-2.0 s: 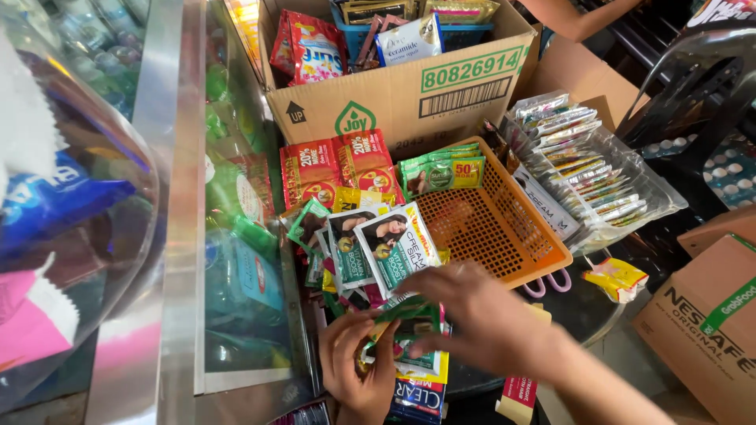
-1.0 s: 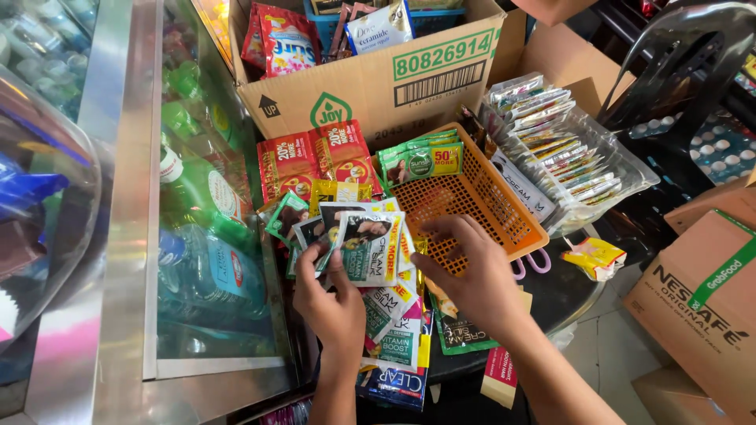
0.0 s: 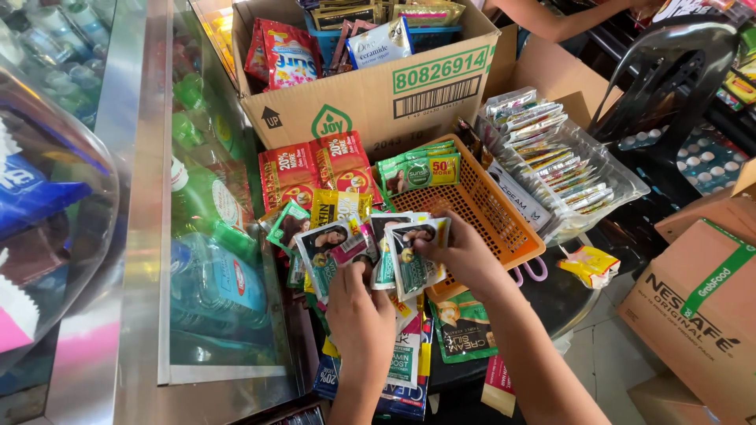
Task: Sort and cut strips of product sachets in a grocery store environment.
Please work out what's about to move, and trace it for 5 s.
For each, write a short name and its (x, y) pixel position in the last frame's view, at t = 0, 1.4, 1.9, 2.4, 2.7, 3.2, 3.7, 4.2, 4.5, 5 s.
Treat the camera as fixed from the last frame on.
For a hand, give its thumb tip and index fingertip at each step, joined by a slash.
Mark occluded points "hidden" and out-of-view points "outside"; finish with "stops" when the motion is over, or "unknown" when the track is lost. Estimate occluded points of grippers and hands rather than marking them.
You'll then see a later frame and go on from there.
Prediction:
bunch of white and teal Cream Silk sachets: (410, 254) (457, 229) (431, 254) (430, 263) (427, 267) (436, 249) (471, 281) hidden hidden hidden
stack of white and teal Cream Silk sachets with yellow edge: hidden hidden hidden hidden hidden (371, 239) (392, 258) (381, 254) (382, 260) (382, 263)
left hand: (374, 285)/(361, 270) (373, 260)/(373, 240) (327, 273)/(370, 235) (370, 254)/(368, 243) (392, 258)/(373, 238) (361, 256)/(373, 258) (353, 272)/(352, 259) (384, 271)/(337, 240) stops
right hand: (416, 243)/(421, 222) (472, 239)/(483, 205) (450, 262)/(445, 221) (430, 253)/(444, 206) (431, 249)/(446, 221) (453, 237)/(475, 221) (486, 243)/(485, 195) (439, 213)/(467, 171) (604, 172)/(679, 158) (603, 210)/(584, 199)

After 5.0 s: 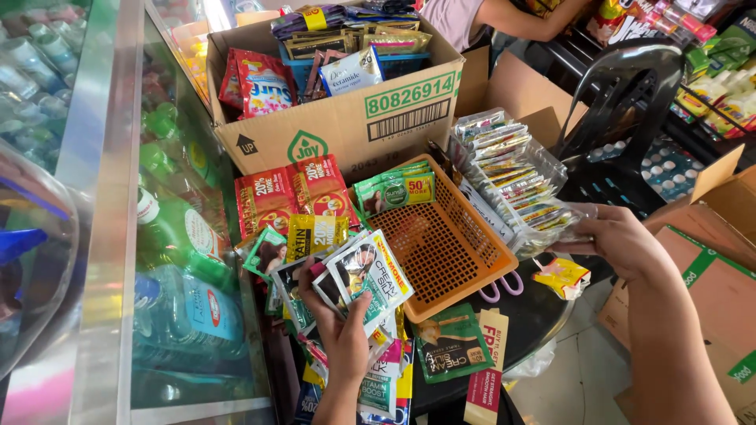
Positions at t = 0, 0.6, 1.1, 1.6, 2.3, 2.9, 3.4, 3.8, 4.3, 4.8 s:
clear plastic tray of sachets: (514, 183) (514, 175) (517, 161) (516, 162) (509, 161) (506, 166) (513, 158) (509, 162) (511, 173) (510, 178)
left hand: (364, 294)/(310, 259) (367, 290)/(316, 255) (369, 290)/(314, 256) (363, 295)/(306, 263) (362, 296)/(303, 265) (361, 295)/(304, 263) (358, 302)/(299, 269) (363, 305)/(301, 273) (367, 293)/(314, 257) (360, 290)/(311, 253)
right hand: (574, 220)/(557, 210) (585, 197)/(579, 206) (576, 204)/(524, 186) (590, 233)/(549, 222) (541, 209)/(545, 207) (557, 177)/(557, 170) (582, 243)/(569, 230) (569, 235)/(562, 219) (547, 219)/(541, 218) (557, 215)/(541, 210)

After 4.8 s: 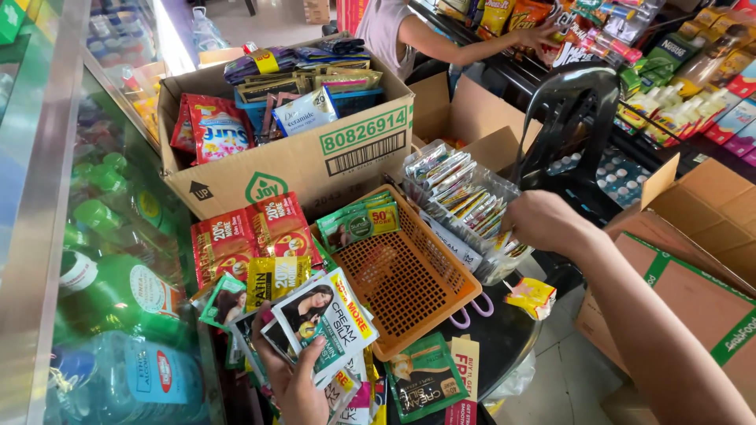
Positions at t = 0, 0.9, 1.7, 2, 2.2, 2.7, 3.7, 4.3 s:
stack of white and teal Cream Silk sachets with yellow edge: (321, 323) (403, 305) hidden hidden hidden (515, 219) stops
left hand: (320, 338)/(266, 303) (378, 329)/(327, 273) (262, 322)/(244, 306) (269, 352)/(266, 306) (269, 354)/(260, 306) (303, 381)/(256, 362) (347, 365)/(305, 335) (331, 370)/(305, 346)
right hand: (516, 239)/(501, 234) (415, 314)/(425, 282) (515, 185)/(536, 172) (514, 182)/(532, 168) (502, 179)/(520, 154) (538, 268)/(573, 245) (471, 364)/(479, 343) (521, 250)/(502, 255)

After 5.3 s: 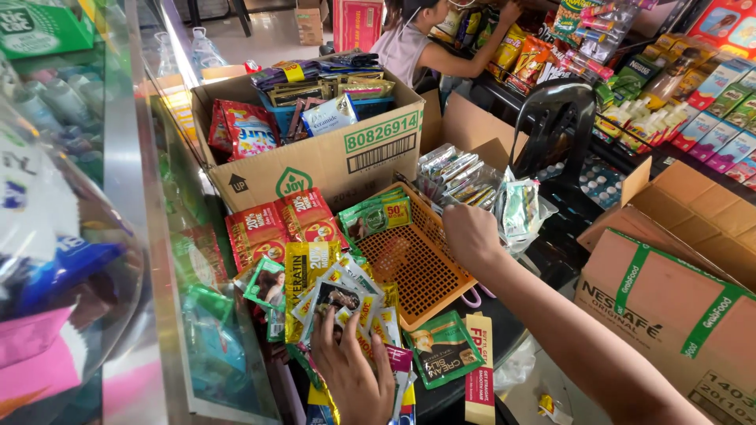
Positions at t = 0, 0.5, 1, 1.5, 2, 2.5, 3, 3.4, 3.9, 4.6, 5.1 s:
clear plastic tray of sachets: (478, 195) (478, 195) (478, 195) (478, 195) (478, 195) (478, 195) (490, 194) stops
bunch of white and blue Cream Silk sachets: hidden hidden hidden (467, 215) (375, 230) (293, 313) stops
bunch of white and blue Cream Silk sachets: (469, 225) (469, 225) (469, 225) (469, 225) (469, 225) (469, 225) (469, 225) (469, 225) (476, 235) (446, 294) (311, 246)
left hand: (375, 337)/(354, 313) (375, 339)/(354, 316) (375, 338)/(354, 315) (374, 336)/(355, 314) (375, 347)/(338, 321) (379, 340)/(331, 314) (375, 337)/(337, 315) (371, 338)/(339, 317) (370, 337)/(341, 316) (370, 336)/(329, 319) (363, 338)/(324, 318)
right hand: (455, 222)/(456, 220) (445, 222)/(443, 223) (453, 223)/(451, 218) (455, 231)/(457, 232) (391, 235)/(406, 224) (454, 239)/(455, 233) (490, 279)/(495, 259) (475, 265)/(478, 251) (488, 274)/(487, 260) (480, 322)/(485, 313) (415, 197)/(421, 191)

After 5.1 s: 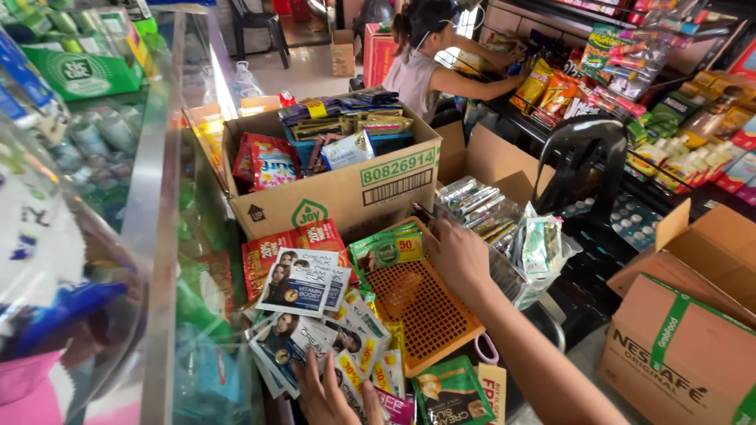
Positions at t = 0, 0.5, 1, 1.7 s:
silver sachet with yellow edge: hidden hidden (306, 241) (279, 279)
left hand: (364, 378)/(326, 354) (368, 377)/(339, 350) (367, 379)/(341, 357) (367, 384)/(345, 359)
right hand: (426, 235)/(433, 229) (424, 212)/(429, 206) (335, 204)/(343, 197) (562, 265)/(545, 274)

